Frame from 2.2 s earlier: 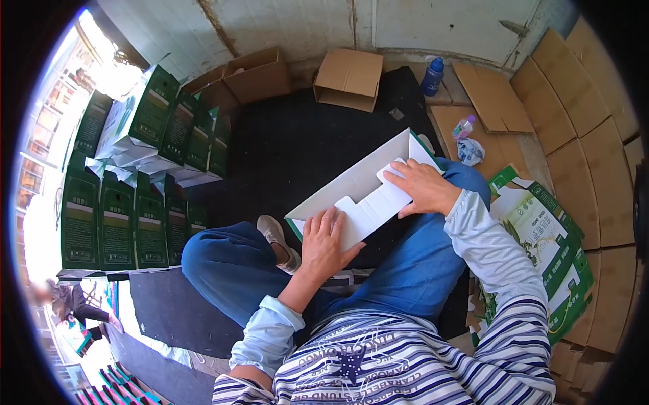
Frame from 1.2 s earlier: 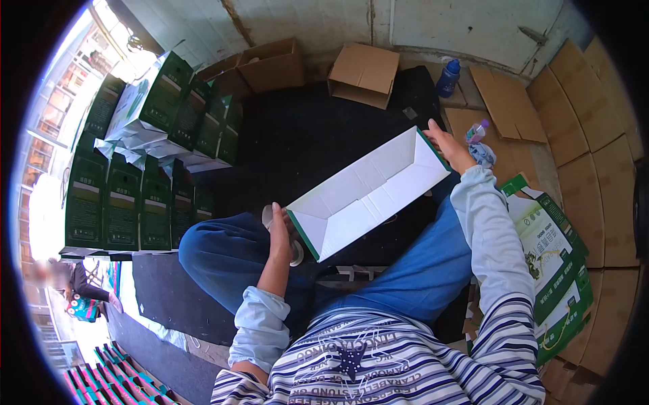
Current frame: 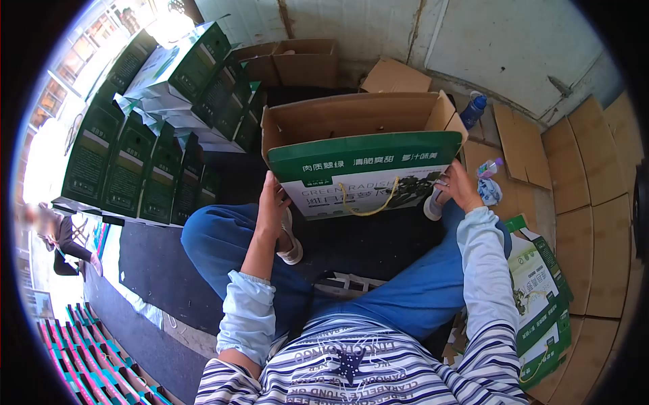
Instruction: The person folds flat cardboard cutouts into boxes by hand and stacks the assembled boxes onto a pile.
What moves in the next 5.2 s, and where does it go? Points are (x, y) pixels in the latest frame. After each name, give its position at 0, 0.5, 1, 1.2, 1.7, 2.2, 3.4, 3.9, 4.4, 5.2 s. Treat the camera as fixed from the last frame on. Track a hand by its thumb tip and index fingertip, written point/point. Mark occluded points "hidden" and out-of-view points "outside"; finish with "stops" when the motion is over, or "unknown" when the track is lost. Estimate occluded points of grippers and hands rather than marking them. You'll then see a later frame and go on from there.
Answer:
green and white radish gift box: (363, 157) (366, 190) (363, 182) (363, 173) (361, 164) (365, 164) (365, 166) (364, 166) (362, 170) (360, 165)
left hand: (267, 175)/(284, 173) (288, 198)/(291, 195) (295, 159)/(288, 167) (298, 148)/(288, 147) (299, 139)/(293, 143) (301, 136)/(293, 143) (322, 157)/(307, 142) (321, 159)/(308, 142) (309, 173)/(311, 163) (305, 157)/(298, 147)
right hand: (453, 157)/(437, 157) (448, 160)/(435, 170) (432, 159)/(435, 159) (427, 151)/(432, 151) (420, 129)/(427, 135) (430, 120)/(430, 135) (422, 132)/(429, 137) (408, 139)/(415, 147) (417, 160)/(415, 158) (409, 140)/(409, 137)

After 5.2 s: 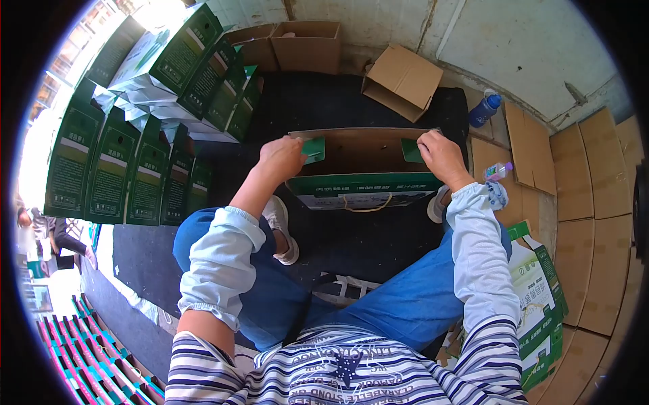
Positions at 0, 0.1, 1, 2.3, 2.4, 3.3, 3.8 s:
left hand: (304, 159)/(295, 147) (293, 149)/(281, 131) (315, 149)/(302, 132) (315, 176)/(313, 155) (314, 174)/(312, 156) stops
right hand: (422, 145)/(422, 142) (419, 141)/(419, 130) (414, 150)/(414, 133) (413, 165)/(410, 162) (414, 159)/(414, 158) (440, 159)/(445, 164) (437, 167)/(444, 164)

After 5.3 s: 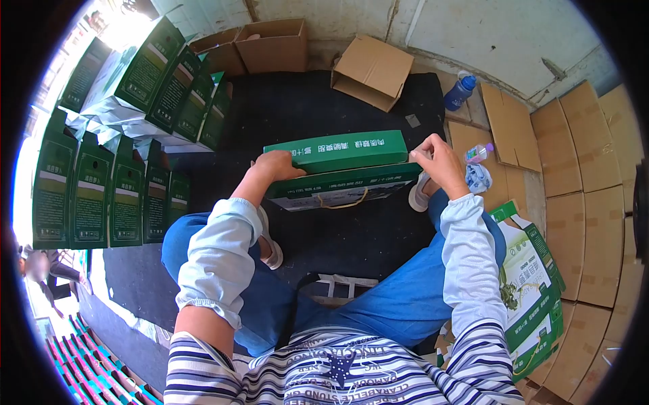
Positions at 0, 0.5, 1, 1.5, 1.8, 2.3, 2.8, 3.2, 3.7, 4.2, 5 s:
green and white radish gift box: (341, 169) (339, 170) (338, 172) (337, 173) (338, 175) (339, 175) (339, 173) (340, 171) (340, 167) (325, 175) (321, 181)
left hand: (303, 176)/(285, 165) (319, 190)/(286, 162) (318, 191)/(285, 164) (273, 179)/(256, 160) (267, 179)/(262, 169) (306, 176)/(293, 178) (304, 185)/(287, 184) (289, 175)/(262, 170) (285, 171)/(268, 179) (271, 145)/(256, 157) (312, 210)/(320, 215)
right hand: (416, 153)/(427, 149) (410, 159)/(426, 142) (394, 163)/(396, 165) (391, 168)/(388, 165) (387, 183)/(393, 168) (383, 181)/(389, 171) (389, 175)/(391, 174) (394, 160)/(414, 143) (396, 159)/(404, 156) (395, 155)/(402, 160) (380, 155)/(392, 160)

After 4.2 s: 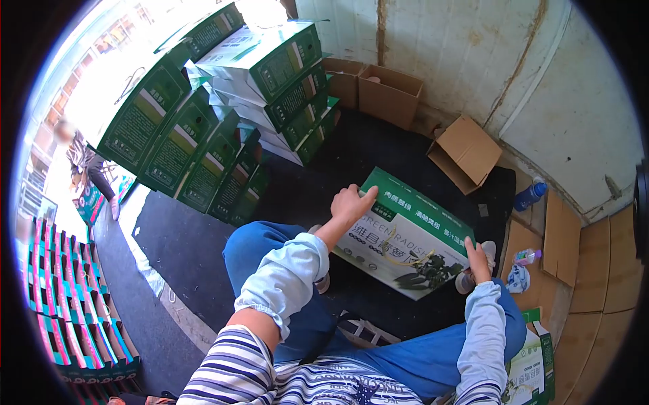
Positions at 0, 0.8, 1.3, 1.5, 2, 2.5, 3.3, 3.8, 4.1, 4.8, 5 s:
green and white radish gift box: (402, 233) (393, 236) (407, 219) (414, 164) (313, 29) (278, 25) (254, 30) stops
green and white radish gift box: (527, 362) (527, 362) (527, 362) (527, 362) (527, 362) (527, 362) (527, 362) (527, 362) (527, 362) (515, 377) (515, 376)
left hand: (377, 191)/(356, 194) (378, 258)/(379, 265) (383, 234)/(381, 232) (387, 201)/(370, 179) (236, 50)/(228, 48) (270, 63)/(244, 56) (289, 63)/(272, 57) (353, 89)/(344, 74) (412, 162)/(419, 138) (409, 255)/(421, 235) (411, 253)/(422, 233)
right hand: (466, 239)/(468, 244) (453, 233)/(459, 240) (463, 241)/(466, 239) (482, 222)/(481, 216) (383, 22)/(392, 26) (288, 18)/(323, 3) (287, 25)/(300, 22) (509, 283)/(519, 271) (500, 345)/(516, 335) outside outside

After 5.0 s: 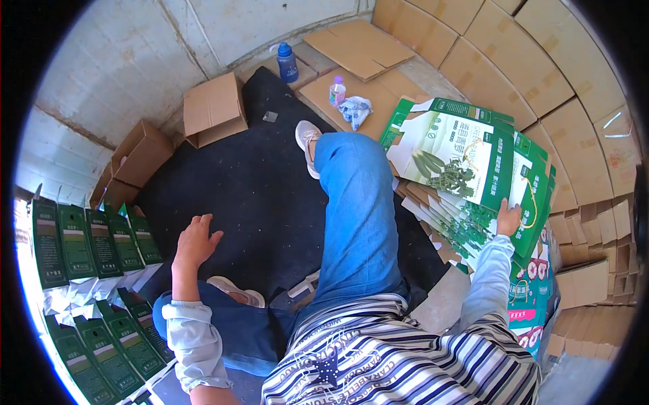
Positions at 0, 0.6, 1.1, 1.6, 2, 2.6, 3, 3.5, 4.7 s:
green and white radish gift box: (451, 155) (454, 139) (330, 27) (103, 264) (137, 265) (177, 274) (168, 270) (178, 257) (155, 287)
left hand: (218, 234)/(208, 215) (212, 243)/(201, 227) (175, 204)/(175, 192) (79, 265)/(89, 244) (96, 247)/(107, 236) (181, 221)/(197, 217) (180, 239)/(154, 219) (203, 251)/(179, 223) (222, 245)/(196, 222)
right hand: (506, 200)/(516, 205) (508, 155)/(506, 154) (520, 123)/(509, 107) (338, 152)/(329, 143) (303, 177)/(304, 164) (221, 222)/(220, 210) (207, 204)/(213, 196) (207, 177)/(213, 167) (241, 310)/(240, 272)

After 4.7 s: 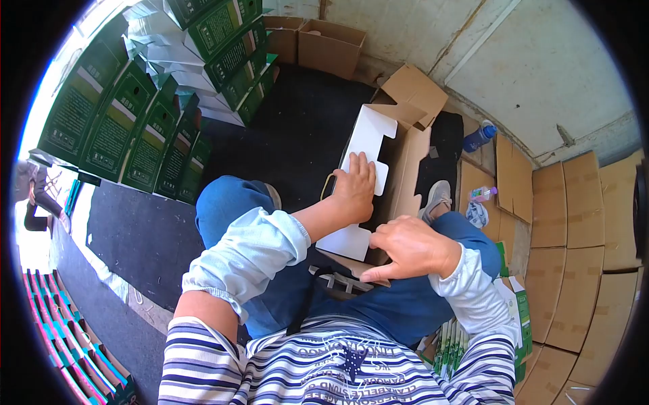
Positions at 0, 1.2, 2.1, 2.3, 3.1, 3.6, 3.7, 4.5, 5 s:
green and white radish gift box: (375, 187) (388, 189) (371, 193) (378, 199) (406, 228) (409, 218) (407, 214) (398, 216) (398, 213)
left hand: (364, 200)/(368, 162) (376, 220)/(379, 203) (394, 274)/(393, 256) (396, 266)/(392, 256) (372, 254)/(363, 222) (364, 229)/(365, 221) (354, 223)/(351, 216) (357, 238)/(349, 216) (360, 247)/(371, 219)
right hand: (368, 275)/(388, 247) (421, 138)/(436, 115) (406, 158)/(417, 134) (416, 168)/(431, 150) (462, 182)/(467, 213) (471, 211)/(468, 235) (462, 224)/(460, 238) (450, 240)/(455, 235) (425, 249)/(433, 220)

